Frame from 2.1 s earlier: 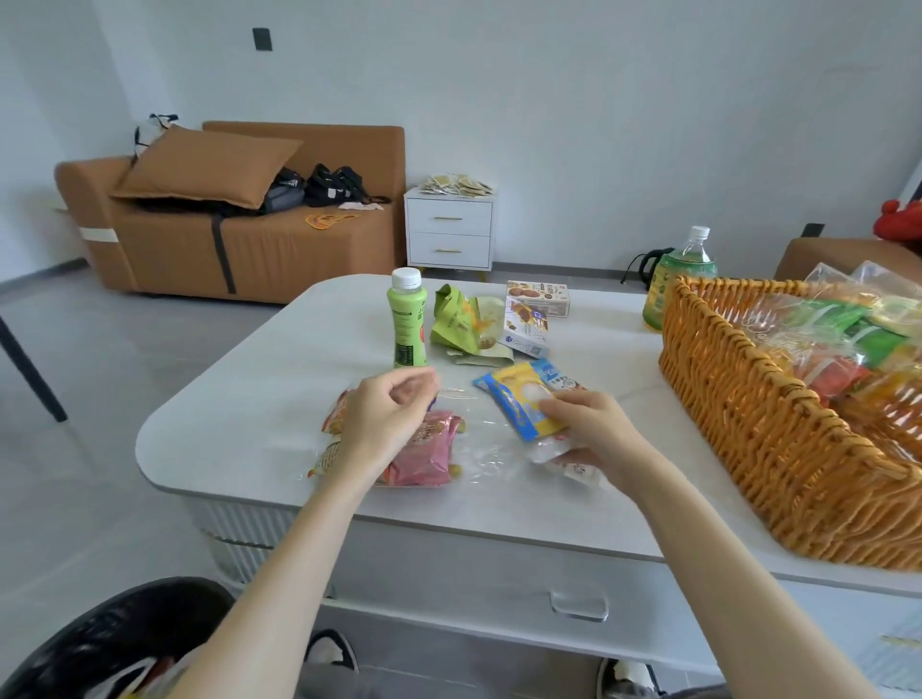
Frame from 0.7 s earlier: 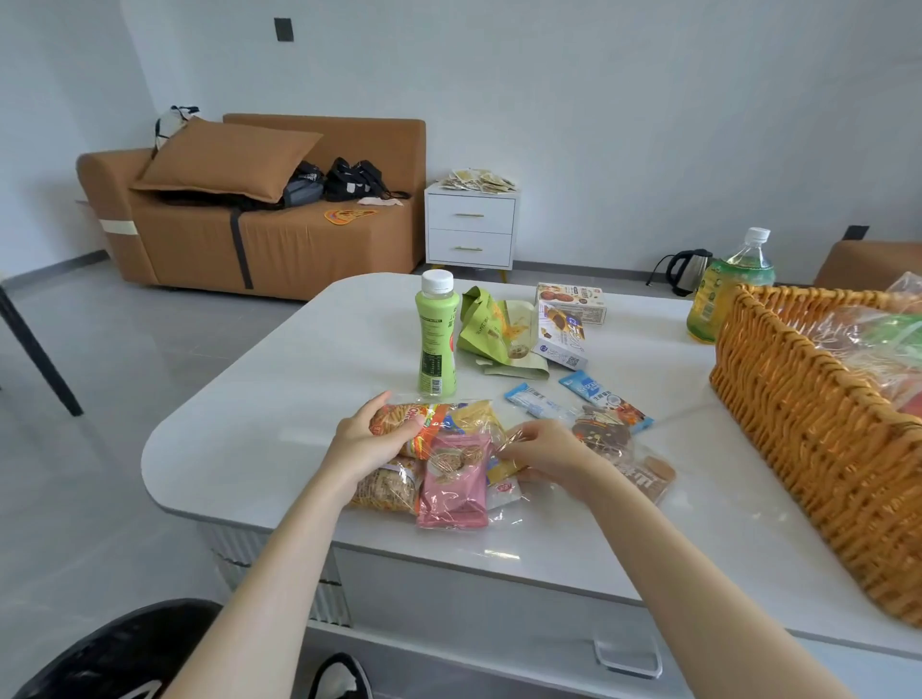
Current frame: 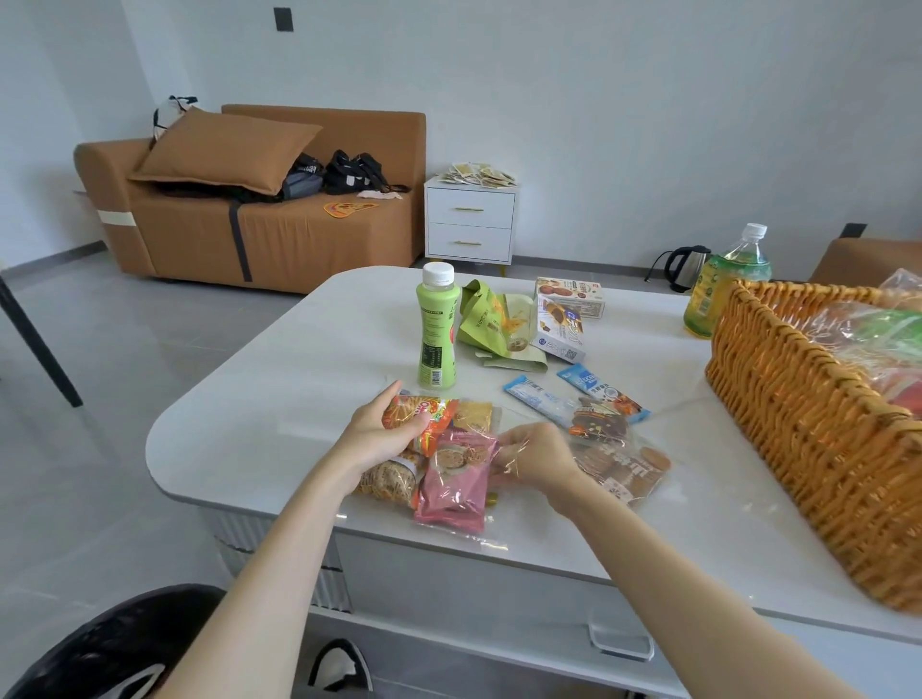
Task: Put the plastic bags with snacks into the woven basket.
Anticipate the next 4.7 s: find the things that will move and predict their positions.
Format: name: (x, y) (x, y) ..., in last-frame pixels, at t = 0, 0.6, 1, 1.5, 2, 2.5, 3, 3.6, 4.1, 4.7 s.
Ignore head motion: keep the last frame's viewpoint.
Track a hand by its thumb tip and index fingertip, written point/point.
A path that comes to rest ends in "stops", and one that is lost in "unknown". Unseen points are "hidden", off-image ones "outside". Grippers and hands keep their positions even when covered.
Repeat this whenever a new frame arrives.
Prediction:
clear zip bag of assorted snacks: (432, 461) (431, 460) (430, 462) (379, 460) (388, 466) (388, 472) (391, 462) (370, 457) (362, 463) (418, 414)
yellow and blue snack packet: (477, 429) (492, 432) (488, 437) (436, 461) (437, 475) (436, 477) (437, 472) (419, 456) (418, 457) (442, 470)
left hand: (433, 409)/(403, 374) (515, 580)/(508, 441) (457, 540)/(491, 524) (327, 566)/(356, 510) (333, 556)/(343, 543) (324, 504)/(325, 519) (326, 500)/(307, 505) (317, 501)/(316, 513) (336, 520)/(338, 516) (350, 394)/(343, 375)
right hand: (494, 465)/(490, 462) (595, 463)/(523, 404) (579, 488)/(504, 443) (465, 512)/(417, 467) (472, 521)/(450, 512) (461, 488)/(461, 522) (465, 507)/(490, 481) (413, 556)/(392, 492) (443, 492)/(453, 460) (486, 341)/(479, 353)

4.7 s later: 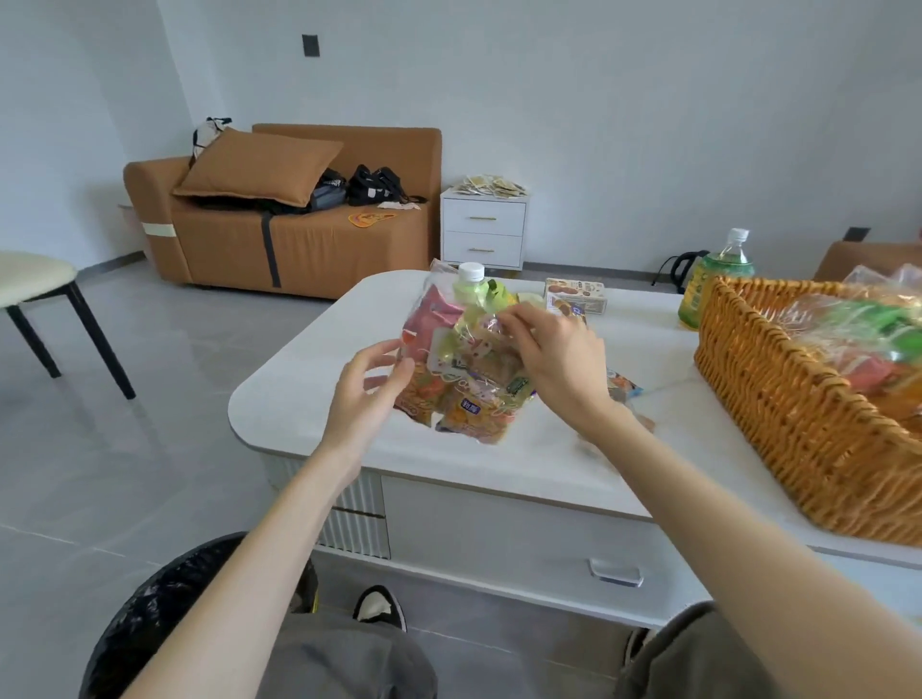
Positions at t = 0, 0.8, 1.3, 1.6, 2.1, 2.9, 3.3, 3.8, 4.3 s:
clear zip bag of assorted snacks: (464, 360) outside outside outside outside outside outside outside outside
yellow and blue snack packet: (477, 411) (889, 298) hidden hidden hidden hidden hidden hidden hidden
left hand: (411, 352)/(402, 341) (831, 251)/(820, 205) (875, 346)/(846, 321) (851, 365)/(844, 333) (854, 371)/(848, 340) (853, 375)/(844, 353) (855, 376)/(840, 355) (835, 287)/(822, 255) (616, 303)/(619, 265)
right hand: (510, 313)/(504, 324) outside outside outside outside outside outside outside (778, 308)/(750, 292)

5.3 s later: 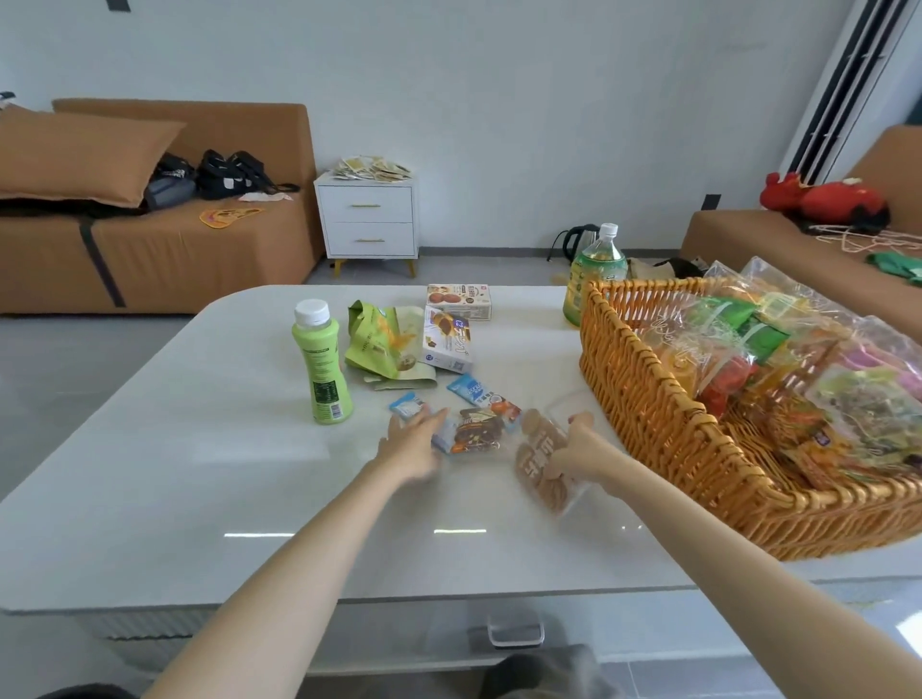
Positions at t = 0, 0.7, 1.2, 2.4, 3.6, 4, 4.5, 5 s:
pale blue snack sachet: (421, 419) (423, 448) (446, 447) (465, 466) (571, 362) hidden hidden hidden
blue snack sachet with nut picture: (484, 399) (484, 399) (484, 399) (480, 440) (584, 359) (823, 417) (769, 452) (761, 455)
clear packet of brown biscuits: (547, 461) (482, 457) (526, 452) (579, 483) stops
clear packet of dark snacks with orange corners: (475, 429) (482, 432) (516, 431) (548, 485) stops
left hand: (434, 451)/(443, 407) (424, 470)/(415, 438) (442, 450)/(414, 428) (450, 469)/(451, 461) (554, 324)/(543, 340) (726, 357)/(693, 328) (706, 383)/(694, 358) (707, 385)/(696, 364)
right hand: (549, 468)/(574, 425) (466, 442)/(486, 451) (513, 448)/(550, 420) (483, 427)/(488, 445) (581, 334)/(581, 354) (834, 410)/(865, 403) (771, 442)/(794, 433) (792, 481)/(754, 459)

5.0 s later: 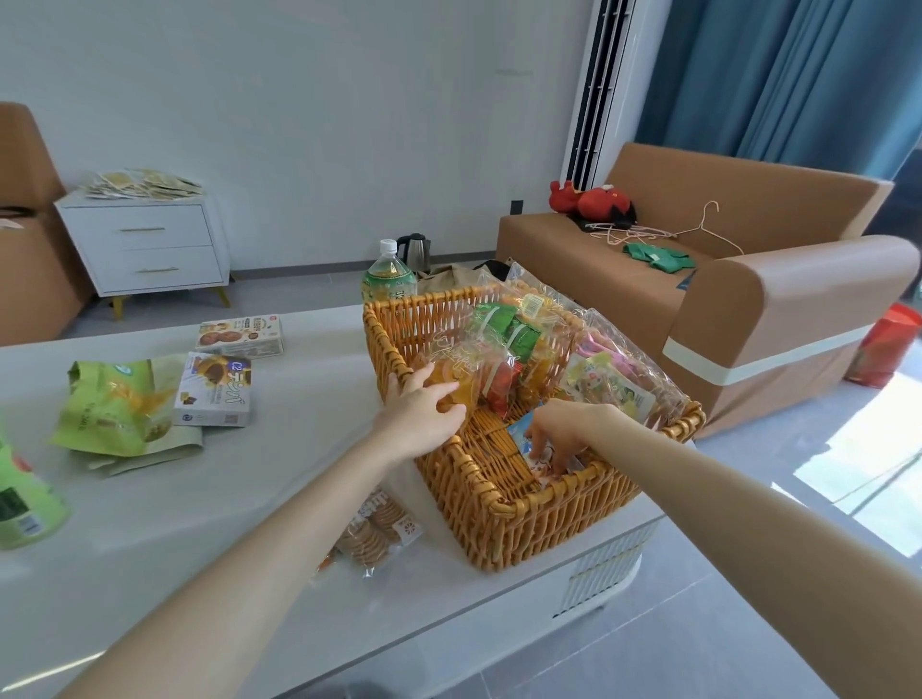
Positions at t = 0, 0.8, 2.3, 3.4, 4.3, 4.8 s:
blue snack sachet with nut picture: (540, 444) hidden hidden (555, 457) stops
white and purple snack box: (213, 389) (213, 389) (221, 391) (275, 308) hidden hidden
white cookie box with red print: (239, 336) (239, 336) (256, 327) (370, 313) (500, 449) (500, 454)
left hand: (464, 398)/(459, 377) (124, 414)/(141, 369) (213, 393)/(206, 394) (265, 298)/(326, 309) (444, 396)/(412, 357) (393, 392)/(373, 366)
right hand: (558, 465)/(533, 450) (303, 357)/(277, 340) (234, 330)/(263, 298) (323, 271)/(371, 316) (469, 432)/(496, 419) (486, 446)/(477, 402)

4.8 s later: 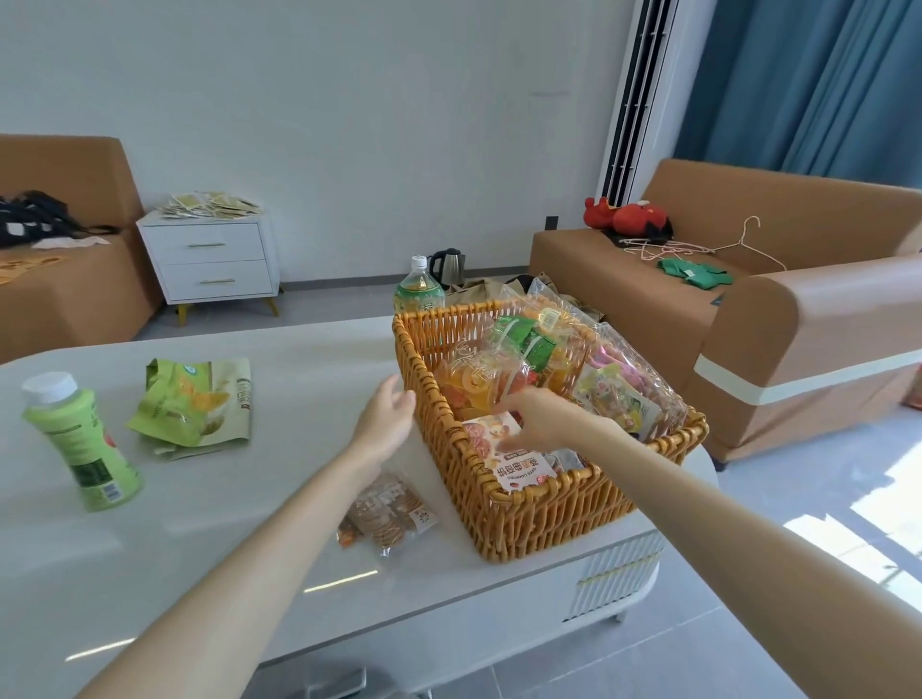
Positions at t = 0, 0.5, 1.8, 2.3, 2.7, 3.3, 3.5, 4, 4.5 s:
clear packet of brown biscuits: (390, 513) (383, 519) (419, 342) (552, 405) (550, 439) (544, 439) (544, 437) (560, 445) (560, 445)
clear packet of dark snacks with orange corners: (350, 527) (350, 527) (337, 382) (460, 322) (480, 348) (492, 357) (490, 356) (515, 362) (566, 391)
left hand: (412, 392)/(396, 370) (309, 485)/(304, 468) (330, 375)/(329, 375) (458, 314)/(445, 308) (478, 339)/(468, 330) (489, 348)/(469, 342) (485, 347)/(471, 343) (502, 356)/(492, 343) (473, 376)/(469, 354)
right hand: (494, 445)/(489, 406) (359, 496)/(374, 479) (426, 353)/(443, 334) (561, 405)/(573, 388) (549, 430)/(553, 444) (575, 444)/(571, 438) (578, 443)/(574, 438) (534, 346)/(538, 318) (568, 386)/(582, 387)

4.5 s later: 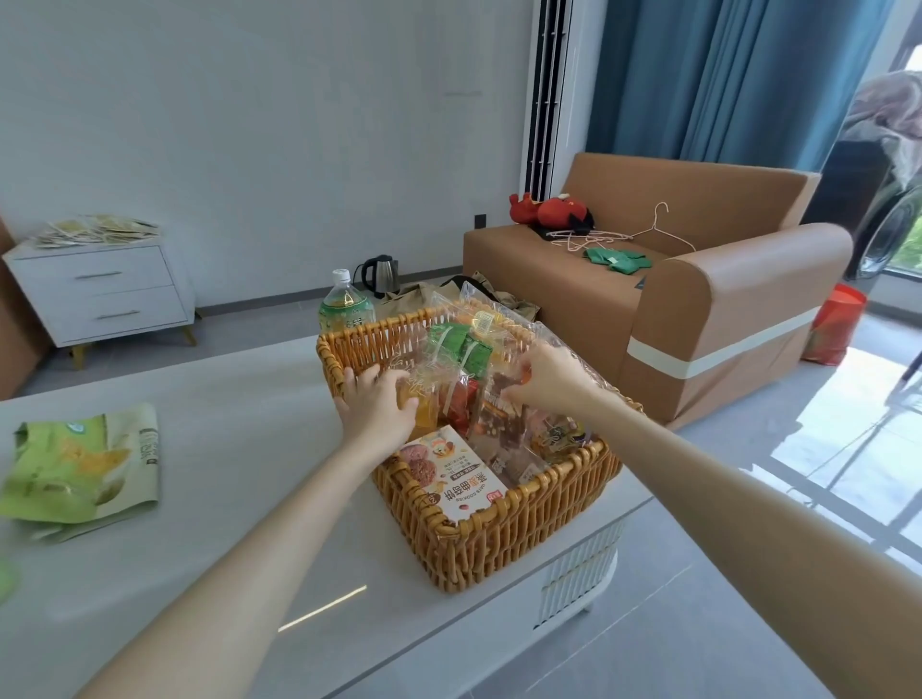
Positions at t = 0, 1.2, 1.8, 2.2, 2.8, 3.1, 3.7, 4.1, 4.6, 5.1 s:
clear packet of dark snacks with orange corners: (507, 399) (493, 439) (495, 447) (502, 443) hidden hidden hidden hidden hidden hidden
left hand: (410, 394)/(403, 371) (394, 403)/(404, 386) (394, 403)/(403, 386) (388, 397)/(370, 368) (77, 493)/(73, 401) outside outside outside outside outside
right hand: (508, 393)/(523, 392) (515, 441)/(521, 442) (497, 438)/(491, 434) (502, 419)/(500, 415) (350, 498)/(331, 442) (105, 641)/(91, 566) (37, 498)/(16, 475) outside (70, 413)/(97, 399) (104, 490)/(145, 490)

